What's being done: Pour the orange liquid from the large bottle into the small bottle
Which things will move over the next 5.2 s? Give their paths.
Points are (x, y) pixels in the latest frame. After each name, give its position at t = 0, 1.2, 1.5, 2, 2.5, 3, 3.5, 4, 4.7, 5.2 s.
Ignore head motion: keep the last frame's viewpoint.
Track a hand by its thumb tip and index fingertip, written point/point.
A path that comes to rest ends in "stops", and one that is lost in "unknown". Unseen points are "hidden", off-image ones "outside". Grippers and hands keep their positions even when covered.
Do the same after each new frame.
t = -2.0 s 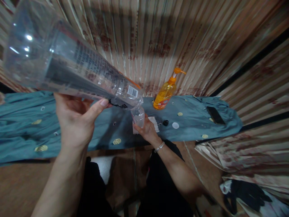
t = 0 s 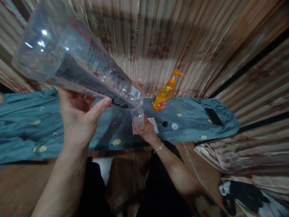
large clear plastic bottle: (87, 62) (89, 61) (90, 61) (90, 61) (91, 63) (91, 63) (91, 67) (92, 69) (91, 71) (91, 76)
left hand: (117, 105)/(86, 84) (116, 104)/(88, 82) (116, 103)/(87, 82) (116, 103)/(87, 82) (119, 105)/(90, 83) (120, 107)/(88, 83) (121, 109)/(93, 90) (122, 108)/(96, 91) (118, 109)/(89, 84) (115, 106)/(94, 91)

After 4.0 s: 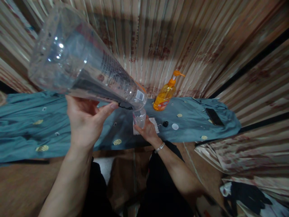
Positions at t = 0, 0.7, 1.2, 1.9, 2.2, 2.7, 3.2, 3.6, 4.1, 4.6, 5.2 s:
large clear plastic bottle: (95, 70) (94, 72) (94, 77) (95, 101) (109, 108) (104, 109) (101, 108) stops
left hand: (123, 108)/(98, 91) (120, 108)/(91, 85) (117, 106)/(97, 91) (83, 106)/(88, 108) (99, 117)/(108, 114) (102, 118)/(109, 114) (102, 119)/(110, 116) (126, 116)/(125, 113) (137, 116)/(136, 111) (141, 119)/(139, 113) (145, 125)/(137, 113)
right hand: (135, 125)/(142, 115) (136, 125)/(142, 115) (135, 125)/(141, 115) (135, 125)/(141, 115) (135, 125)/(141, 115) (136, 125)/(140, 115) (135, 125)/(141, 115) (136, 125)/(140, 115) (139, 128)/(140, 114) (146, 131)/(146, 116) (167, 125)/(169, 116)

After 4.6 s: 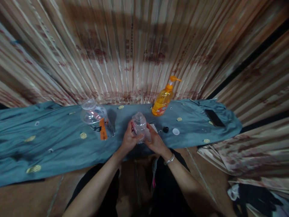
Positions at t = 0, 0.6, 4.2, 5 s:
black bottle cap: (166, 130) (166, 129) (141, 115) (141, 115)
left hand: (140, 127)/(138, 121) (145, 134)/(136, 120) (141, 128)/(139, 121) (140, 127)/(138, 121)
right hand: (146, 139)/(145, 123) (168, 131)/(169, 121) (138, 121)/(138, 114) (141, 119)/(142, 117)

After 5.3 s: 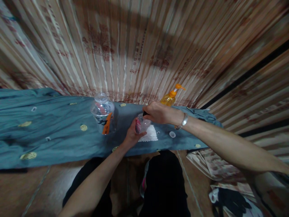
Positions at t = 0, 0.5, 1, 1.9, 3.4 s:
white wiping cloth: (149, 134) (149, 134) (151, 131) (142, 120) (152, 123)
right hand: (145, 117)/(146, 114) (153, 129)/(154, 121) (155, 123)/(154, 127) (137, 127)/(146, 113) (146, 130)/(154, 116)

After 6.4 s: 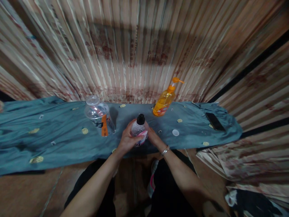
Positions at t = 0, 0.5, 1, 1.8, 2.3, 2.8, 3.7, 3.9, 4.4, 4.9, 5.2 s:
small clear bottle with pink label: (140, 130) (126, 122) (136, 123) (167, 112) (167, 111) (167, 111) (167, 113) (161, 117) stops
black bottle cap: (141, 119) (115, 107) (134, 110) (171, 101) stops
white bottle cap: (176, 133) (176, 133) (176, 133) (176, 133) (176, 133) (176, 133) (176, 133) (176, 133) (175, 133) (113, 110) (96, 96)
white wiping cloth: (144, 139) (140, 139) (143, 134) (140, 134) stops
left hand: (144, 135)/(138, 121) (130, 122)/(121, 112) (140, 126)/(132, 114) (166, 117)/(163, 111) unknown
right hand: (143, 123)/(137, 129) (139, 126)/(137, 133) (145, 135)/(145, 119) (160, 120)/(166, 114) (162, 118)/(167, 114) (161, 118)/(169, 111) (163, 120)/(176, 109) (167, 127)/(176, 116) (174, 135)/(174, 133) (120, 116)/(119, 108) (107, 101)/(105, 96)

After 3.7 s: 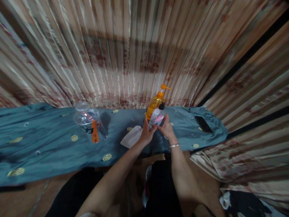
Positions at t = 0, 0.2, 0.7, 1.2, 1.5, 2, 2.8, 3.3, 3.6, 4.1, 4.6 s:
large clear plastic bottle: (89, 122) (89, 122) (89, 122) (89, 122) (94, 119) (98, 122) (100, 123) (100, 123) (100, 123) (97, 122) (100, 123)
small clear bottle with pink label: (157, 118) (151, 121) stops
white bottle cap: (167, 136) (167, 136) (166, 137) (100, 116) (82, 103) (71, 112) (76, 114) (76, 115) (77, 115) (76, 114) (83, 115)
left hand: (154, 125)/(152, 120) (147, 131)/(144, 124) (128, 145)/(118, 127) (101, 127)/(65, 116) (104, 125)/(79, 113) (104, 125)/(88, 114) (103, 125)/(92, 115) (108, 129)/(88, 115) (109, 129)/(88, 115) (106, 128)/(85, 115) (108, 128)/(89, 114)
right hand: (155, 125)/(167, 114) (159, 131)/(167, 121) (166, 139)/(166, 137) (111, 122)/(110, 114) (98, 108)/(96, 103) (97, 114)/(92, 111) (90, 117)/(101, 111) (93, 120)/(96, 113) (91, 119)/(100, 113) (85, 116)/(97, 108) (78, 112)/(101, 109)

